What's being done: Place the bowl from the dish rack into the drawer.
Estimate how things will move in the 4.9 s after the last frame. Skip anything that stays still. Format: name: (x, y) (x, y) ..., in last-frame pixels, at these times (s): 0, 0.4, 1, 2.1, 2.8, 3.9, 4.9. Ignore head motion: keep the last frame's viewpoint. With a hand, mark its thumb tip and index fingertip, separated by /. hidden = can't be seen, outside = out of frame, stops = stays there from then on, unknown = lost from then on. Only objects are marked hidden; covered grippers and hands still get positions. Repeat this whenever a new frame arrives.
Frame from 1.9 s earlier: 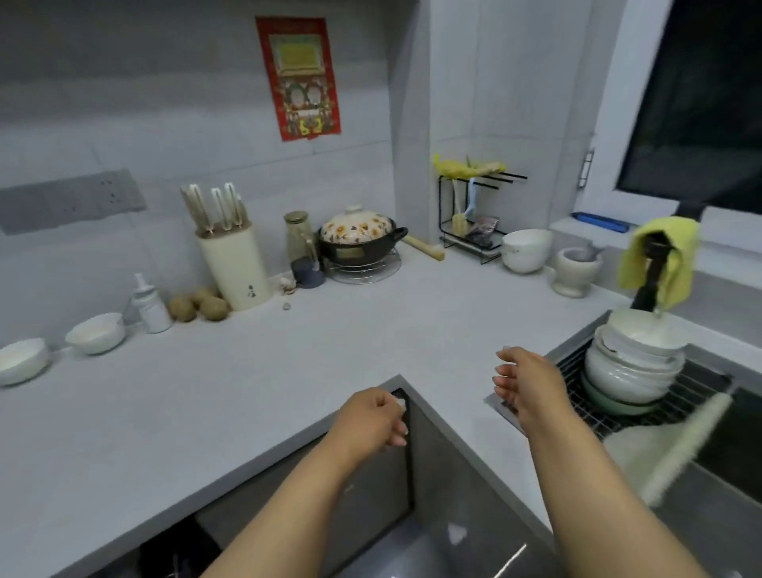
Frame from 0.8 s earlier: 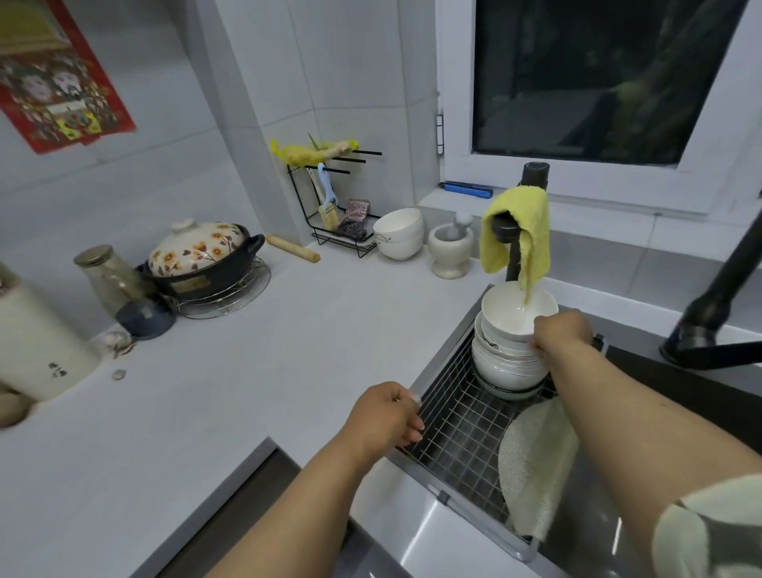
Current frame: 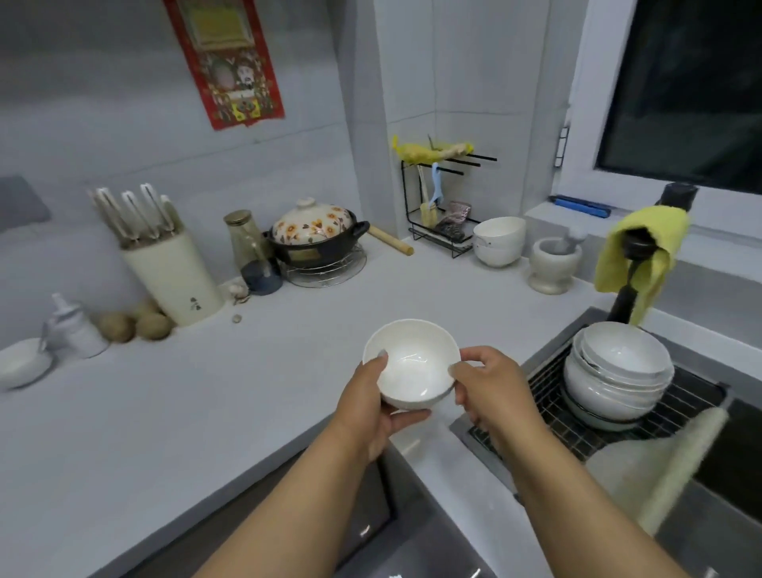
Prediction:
small white bowl with cartoon print: (411, 362) (175, 487) outside outside outside outside outside
left hand: (388, 353)/(399, 359) (152, 457)/(202, 448) outside unknown
right hand: (454, 365)/(451, 354) (238, 438)/(237, 447) outside outside outside outside outside

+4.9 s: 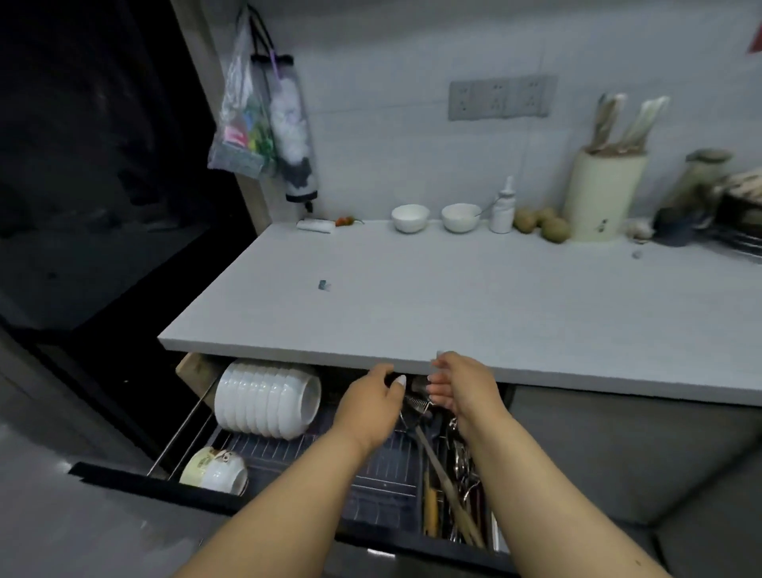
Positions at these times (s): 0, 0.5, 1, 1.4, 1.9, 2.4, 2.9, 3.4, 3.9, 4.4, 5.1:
small white bowl with cartoon print: hidden hidden outside outside outside outside outside outside (649, 350) (413, 400) (267, 447)
left hand: (402, 372)/(393, 362) (672, 352)/(649, 342) outside outside outside outside outside outside (582, 332)/(592, 358) (356, 371)/(364, 375) (185, 448)/(167, 443)
right hand: (438, 358)/(430, 364) (737, 352)/(720, 356) outside outside outside outside outside outside (669, 349)/(647, 352) (438, 380)/(434, 387) (288, 423)/(292, 433)

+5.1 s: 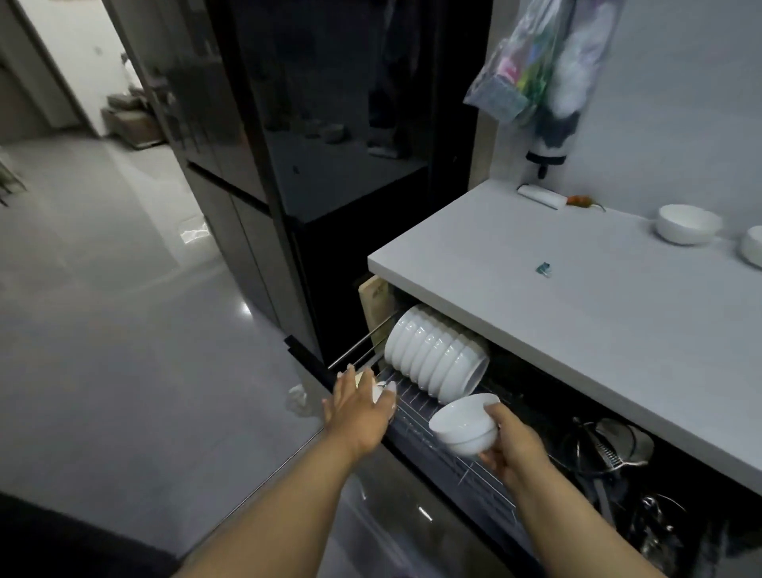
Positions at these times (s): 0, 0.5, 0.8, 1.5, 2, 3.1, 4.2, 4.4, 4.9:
small white bowl with cartoon print: (466, 424) (413, 411) (403, 428) (388, 425) (393, 414) stops
left hand: (390, 381)/(369, 364) (376, 355)/(361, 336) (381, 353)/(371, 336) (378, 362)/(368, 339) (384, 350)/(367, 335) (603, 403)/(561, 361) unknown
right hand: (484, 407)/(482, 418) (414, 395)/(426, 408) (398, 409)/(420, 424) (378, 398)/(399, 419) (399, 358)/(401, 370) (626, 406)/(611, 415) unknown

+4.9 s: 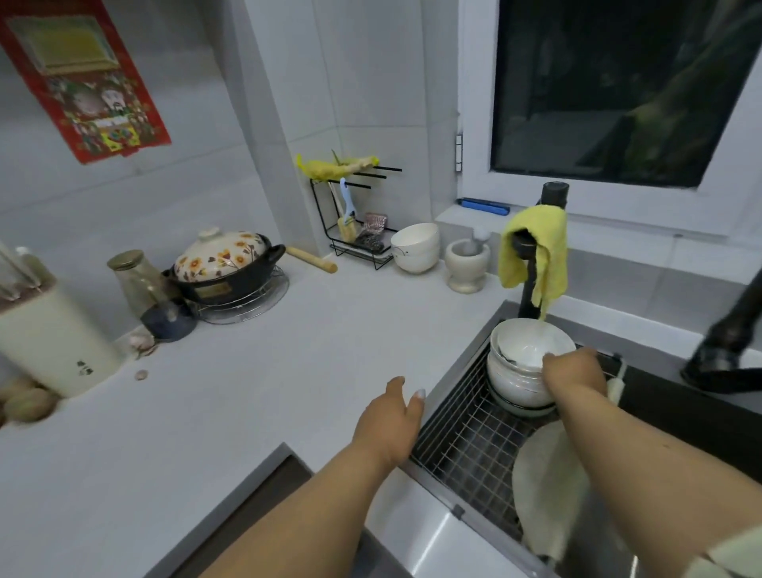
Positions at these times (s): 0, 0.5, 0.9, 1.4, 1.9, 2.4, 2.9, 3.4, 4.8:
small white bowl with cartoon print: (532, 344) (529, 343) (527, 344) (528, 334) (424, 357) (164, 490) outside hidden hidden
left hand: (420, 386)/(400, 373) (438, 379)/(421, 369) (448, 383)/(434, 374) (432, 426)/(418, 418) (381, 346)/(396, 358) (133, 480)/(175, 473) outside unknown
right hand: (553, 356)/(582, 356) (558, 359)/(564, 360) (564, 355)/(567, 355) (564, 345)/(566, 350) (462, 363)/(458, 358) (213, 458)/(209, 463) outside unknown

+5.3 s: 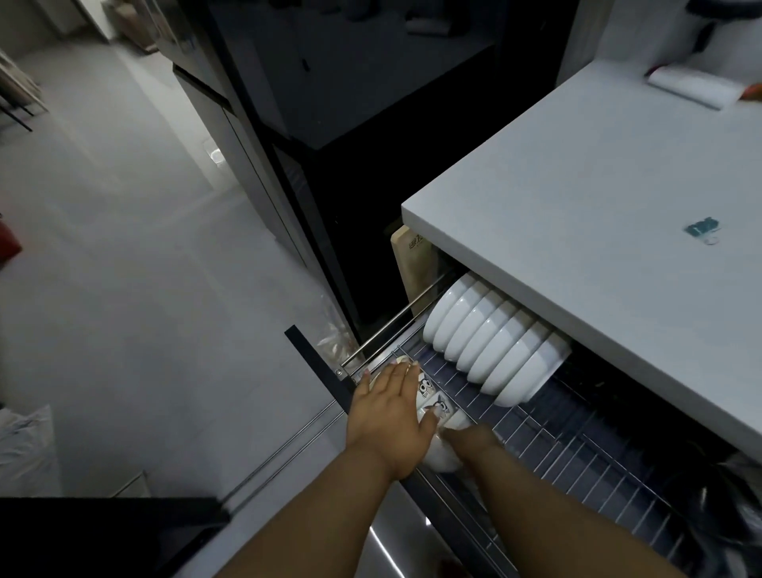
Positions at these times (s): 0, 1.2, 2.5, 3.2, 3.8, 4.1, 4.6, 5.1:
left hand: (437, 402)/(414, 355) outside/(697, 564) unknown
right hand: (438, 424)/(466, 430) outside unknown

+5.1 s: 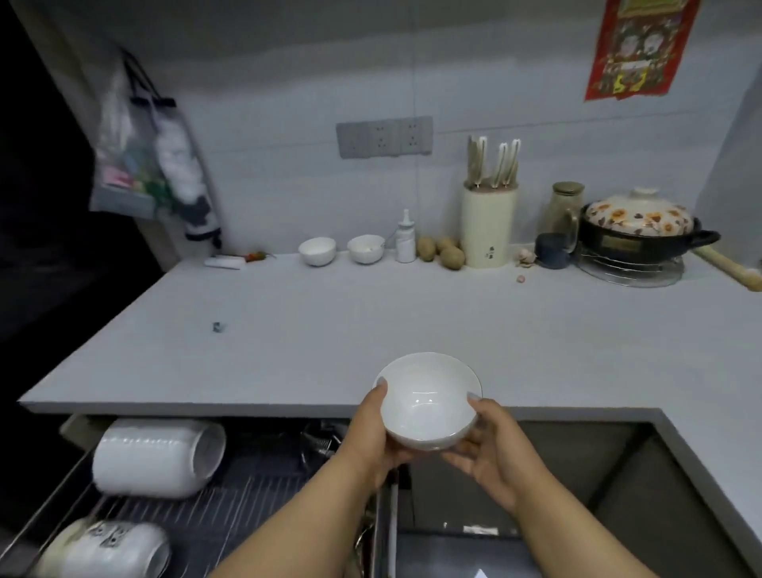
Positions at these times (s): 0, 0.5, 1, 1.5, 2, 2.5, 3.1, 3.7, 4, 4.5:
larger white bowl: (427, 400) (168, 500) (142, 518) (158, 543) (142, 559) (151, 560) (140, 554) (140, 554) (140, 554) hidden
left hand: (384, 379)/(412, 390) (129, 492)/(156, 501) (31, 537)/(24, 525) (72, 521)/(60, 499) (83, 529)/(73, 500) (85, 529)/(78, 507) (94, 529)/(77, 512) (165, 490)/(150, 468) (256, 447)/(256, 438) (491, 420)/(483, 435)
right hand: (462, 400)/(448, 404) (227, 480)/(229, 480) (178, 496)/(190, 499) (157, 528)/(206, 523) (124, 549)/(183, 537) (135, 549)/(184, 543) (147, 506)/(164, 517) (205, 459)/(206, 479) (288, 424)/(285, 438) (527, 408)/(522, 419)

